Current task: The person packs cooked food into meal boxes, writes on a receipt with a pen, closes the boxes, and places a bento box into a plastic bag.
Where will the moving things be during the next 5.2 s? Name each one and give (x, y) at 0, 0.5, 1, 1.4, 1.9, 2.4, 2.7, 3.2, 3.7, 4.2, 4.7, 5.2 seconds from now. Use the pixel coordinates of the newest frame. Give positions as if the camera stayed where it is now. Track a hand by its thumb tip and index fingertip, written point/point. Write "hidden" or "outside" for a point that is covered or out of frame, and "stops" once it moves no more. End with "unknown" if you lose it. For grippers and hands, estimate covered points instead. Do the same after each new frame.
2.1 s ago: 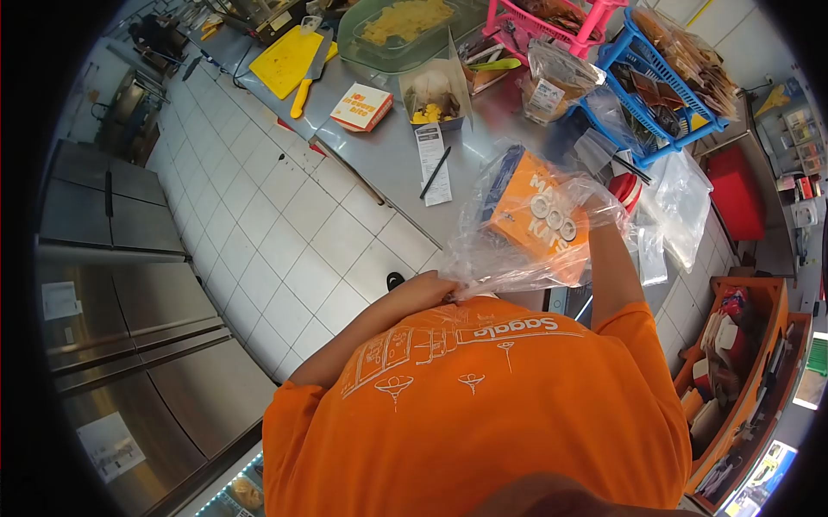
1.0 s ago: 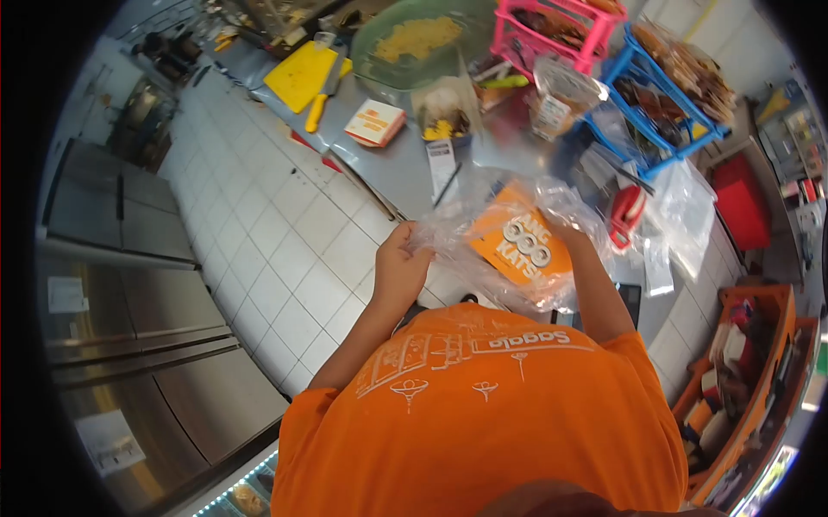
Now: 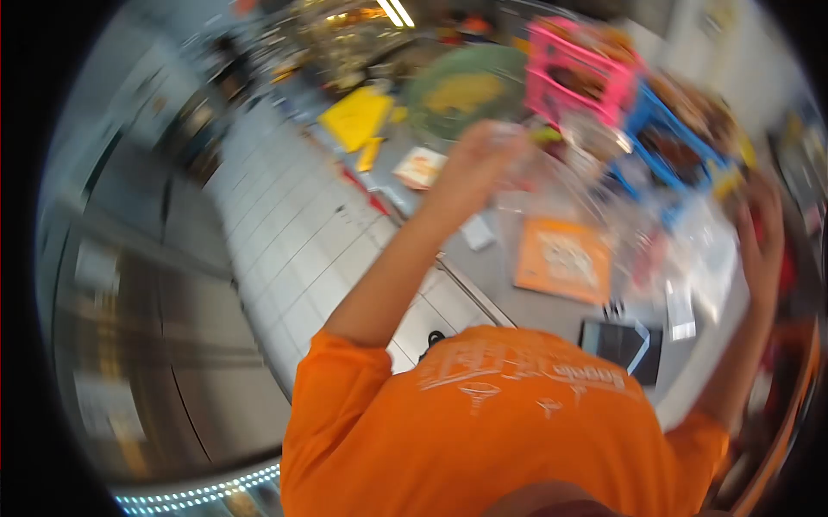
clear plastic bag: (563, 226) (604, 234) (592, 242) (595, 235) (578, 228) (545, 222) (531, 241) (512, 247) (523, 250) (543, 259) (557, 279) (565, 279)
small white printed packet: hidden hidden hidden hidden hidden hidden (651, 202) (601, 225) (555, 245) (516, 261) (549, 274) (555, 277)
left hand: (518, 146)/(521, 139) (519, 180)/(520, 168) (481, 197)/(496, 171) (518, 185)/(517, 174) (490, 193)/(487, 181) (477, 207)/(478, 189) (471, 219)/(457, 182) (463, 226)/(457, 188) (495, 239)/(492, 201) (480, 243)/(480, 220) (520, 284)/(525, 262) (528, 281)/(530, 255)
right hand: (745, 210)/(750, 184) (651, 321)/(645, 316) (624, 295)/(622, 289) (640, 286)/(676, 237) (685, 214)/(679, 214) (658, 224)/(659, 218) (666, 200)/(666, 187) (583, 259)/(581, 258) (503, 271)/(500, 272) (544, 278)/(531, 268) (566, 277)/(569, 264) (593, 285)/(608, 289)

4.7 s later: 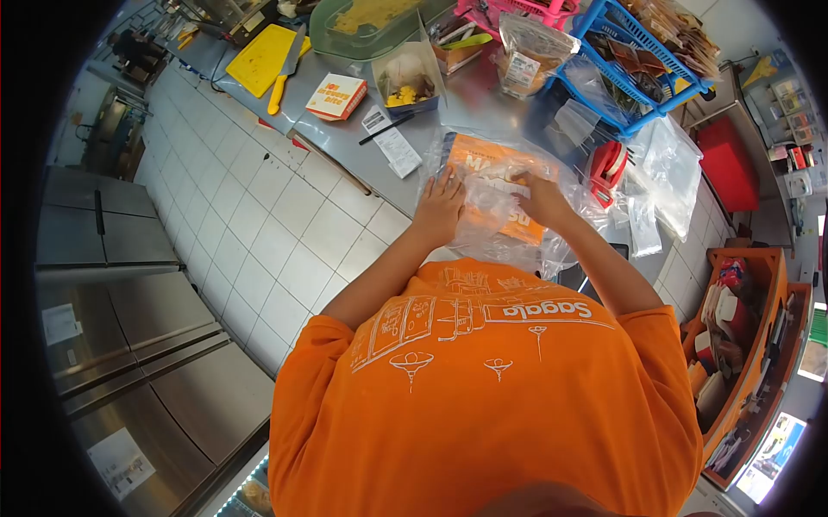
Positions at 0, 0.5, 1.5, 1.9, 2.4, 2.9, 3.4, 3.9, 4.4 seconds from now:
clear plastic bag: (502, 200) (512, 200) (508, 206) (507, 188) (510, 175) (516, 163) (517, 176) (509, 189) (524, 195)
left hand: (459, 210)/(462, 185) (469, 207)/(467, 176) (469, 207)/(469, 173) (468, 221)/(436, 132) (455, 148)/(456, 128) (453, 141)/(460, 124) (462, 160)/(467, 123) (465, 176)/(449, 126) (496, 208)/(497, 166)
right hand: (513, 198)/(514, 182) (546, 204)/(563, 207) (511, 215)/(536, 218) (546, 180)/(551, 149) (553, 165)/(541, 161) (504, 157)/(502, 127) (490, 173)/(480, 150) (501, 182)/(494, 168) (539, 207)/(541, 193)

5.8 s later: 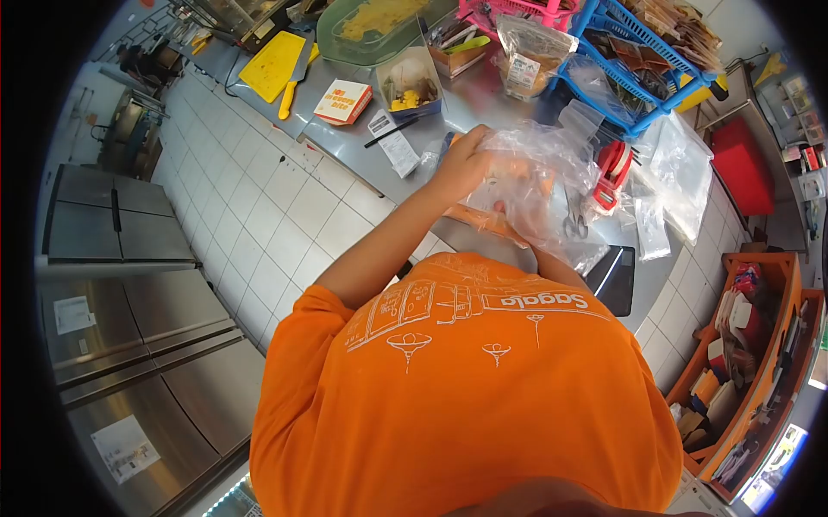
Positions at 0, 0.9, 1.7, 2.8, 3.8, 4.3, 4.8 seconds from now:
orange bento box: (498, 191) (495, 176) hidden (603, 175) (494, 202) (507, 219) (500, 208)
clear plastic bag: (533, 191) (510, 207) (515, 181) (610, 122) (495, 167) (517, 196) (502, 171)
small white printed packet: (494, 196) hidden hidden hidden hidden (544, 217) (534, 207)
left hand: (494, 158)/(503, 144) (511, 219)/(526, 185) (514, 209)/(519, 189) (573, 111)/(572, 93) (478, 182)/(497, 173) (515, 218)/(522, 199) (517, 206)/(512, 205)
right hand: (496, 203)/(499, 183) (581, 219)/(588, 177) (511, 182)/(522, 149) (579, 206)/(554, 209) (586, 192)/(576, 185) (541, 145)/(548, 132) (583, 152)/(586, 150)

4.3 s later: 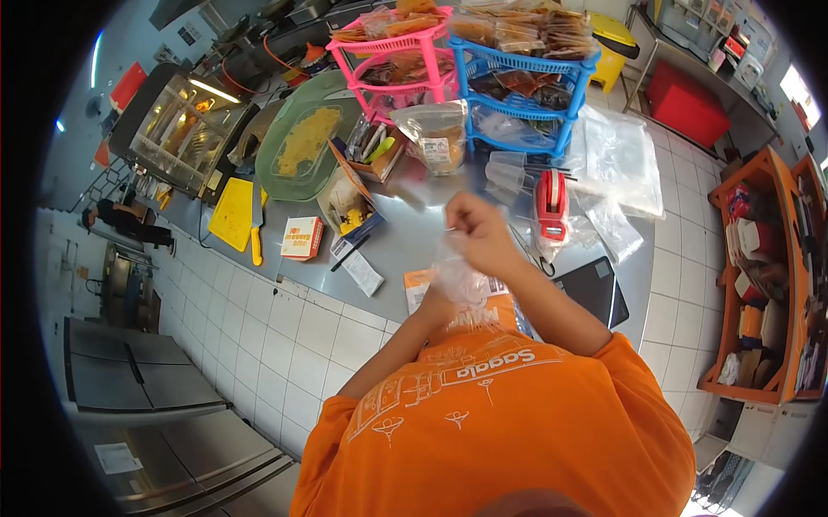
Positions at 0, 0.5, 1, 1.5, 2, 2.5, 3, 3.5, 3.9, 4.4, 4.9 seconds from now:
orange bento box: (459, 301) (455, 297) (457, 294) (445, 293) (439, 294) (453, 299) (454, 293) stops
clear plastic bag: (461, 278) (446, 257) (442, 260) (456, 295) (465, 302) (440, 280) (428, 285) stops
small white printed packet: (492, 284) (483, 283) (482, 281) hidden hidden hidden (483, 273) stops
left hand: (475, 292)/(475, 272) (469, 283)/(467, 282) (465, 287)/(461, 271) (464, 301)/(460, 286) (453, 294)/(453, 289) (450, 282)/(452, 272) (454, 285)/(459, 280) (451, 290)/(456, 288) (452, 291)/(453, 281) stops
right hand: (450, 235)/(452, 221) (519, 197)/(521, 193) (518, 189)/(521, 184) (478, 286)/(482, 280) (471, 288)/(471, 279) (471, 288)/(473, 283) (468, 305)/(473, 301) (463, 301)/(470, 297) stops

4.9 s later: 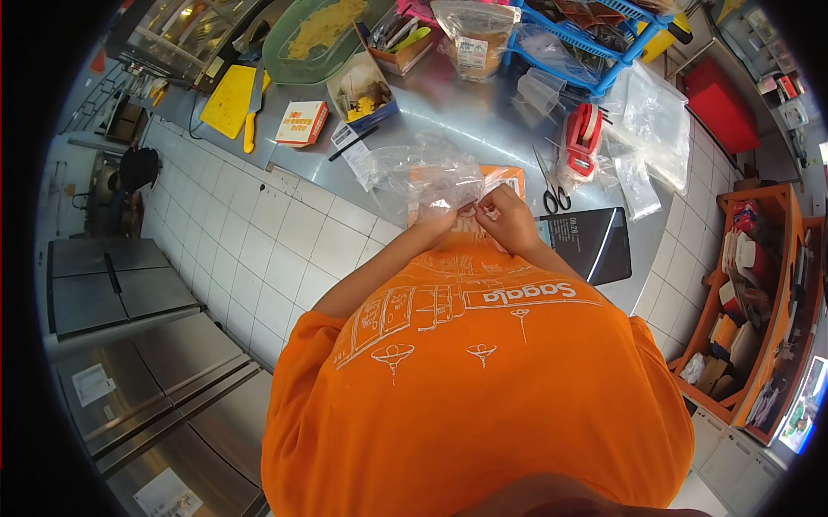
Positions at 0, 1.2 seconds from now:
orange bento box: (466, 199) (460, 168)
clear plastic bag: (437, 184) (510, 161)
left hand: (462, 193)/(467, 189) (490, 171)/(491, 152)
right hand: (479, 210)/(485, 205) (470, 215)/(471, 185)

